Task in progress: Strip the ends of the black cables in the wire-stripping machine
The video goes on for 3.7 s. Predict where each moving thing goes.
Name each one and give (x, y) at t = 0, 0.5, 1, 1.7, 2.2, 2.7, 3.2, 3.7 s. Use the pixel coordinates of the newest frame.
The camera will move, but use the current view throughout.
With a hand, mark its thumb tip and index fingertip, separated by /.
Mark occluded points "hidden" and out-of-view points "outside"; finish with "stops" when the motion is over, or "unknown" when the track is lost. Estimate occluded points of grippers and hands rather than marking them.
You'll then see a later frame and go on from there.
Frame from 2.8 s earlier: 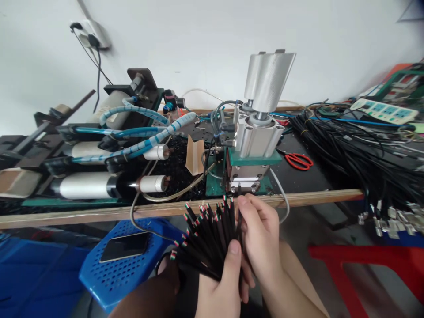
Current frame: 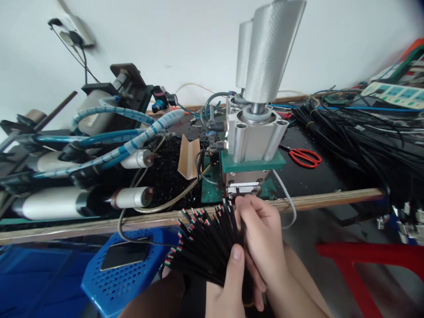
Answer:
bundle of black cables with colored tips: (211, 246) (193, 300) outside outside outside outside outside outside
right hand: (235, 197)/(247, 228) (226, 237)/(249, 271) (208, 241)/(228, 268) outside unknown

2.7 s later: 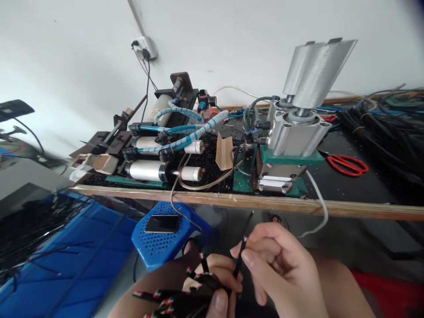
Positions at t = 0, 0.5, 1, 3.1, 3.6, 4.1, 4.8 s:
bundle of black cables with colored tips: (189, 300) (196, 296) (201, 302) (152, 293) (170, 299) (188, 271) (229, 232)
left hand: (222, 298)/(240, 297) (224, 282)/(244, 287) (232, 286)/(246, 290) unknown
right hand: (241, 243)/(242, 243) (240, 236)/(237, 246) (248, 234)/(240, 249) (226, 259)/(211, 253) (217, 254)/(204, 255) (225, 236)/(234, 245) (251, 221)/(254, 243)

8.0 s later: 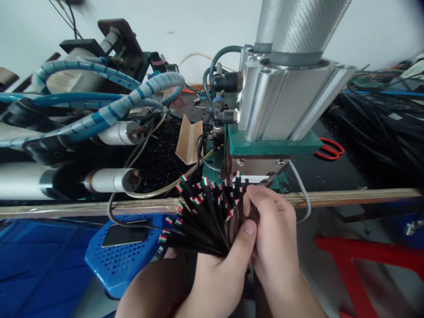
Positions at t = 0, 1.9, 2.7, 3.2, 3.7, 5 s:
bundle of black cables with colored tips: (207, 219) outside (158, 289) (141, 302) (151, 269) (191, 253)
left hand: (253, 222)/(244, 248) (135, 314)/(168, 315) unknown
right hand: (245, 187)/(251, 217) outside/(172, 316) (180, 301)/(173, 279) (171, 306)/(163, 280) outside/(173, 295) (222, 224)/(209, 233)

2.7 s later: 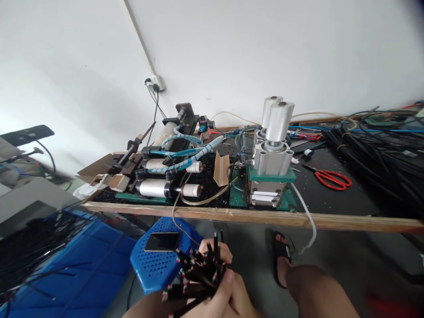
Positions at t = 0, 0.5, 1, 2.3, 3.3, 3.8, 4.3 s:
bundle of black cables with colored tips: (197, 276) (192, 272) (201, 249) (227, 239) (236, 250) (239, 242) (238, 247)
right hand: (212, 291)/(208, 271) (208, 287)/(202, 268) (214, 303)/(209, 281) (247, 218)/(239, 222) (258, 206)/(255, 232) (262, 201)/(262, 227) (260, 200)/(262, 223)

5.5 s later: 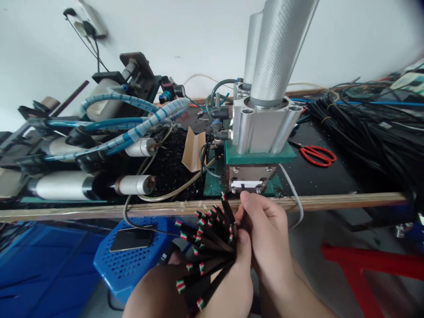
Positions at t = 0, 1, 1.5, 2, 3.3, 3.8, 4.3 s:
bundle of black cables with colored tips: (212, 247) (190, 297) outside (161, 277) (213, 240) (199, 241) (200, 236)
right hand: (241, 190)/(239, 222) (225, 240)/(232, 283) (206, 264)/(223, 288) (215, 265)/(226, 289) (240, 204)/(242, 231) (240, 195)/(243, 220) (242, 190)/(245, 216)

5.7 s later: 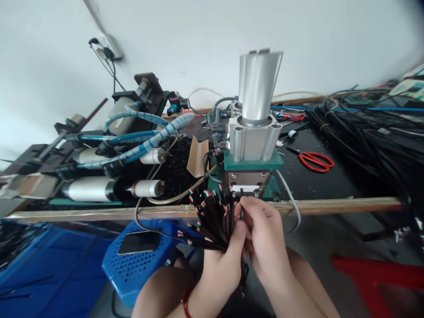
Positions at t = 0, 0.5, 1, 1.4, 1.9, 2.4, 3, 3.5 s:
bundle of black cables with colored tips: (213, 223) (215, 225) (198, 269) (180, 298) outside outside (136, 315) (151, 303)
left hand: (245, 218)/(244, 213) (241, 220)/(243, 212) (224, 248)/(225, 244) unknown
right hand: (239, 195)/(241, 218) (236, 198)/(238, 221) (228, 231)/(221, 258) (229, 247)/(219, 268) (192, 259)/(218, 288) (189, 269)/(213, 299) (183, 316)/(187, 314) (189, 314)/(183, 305)

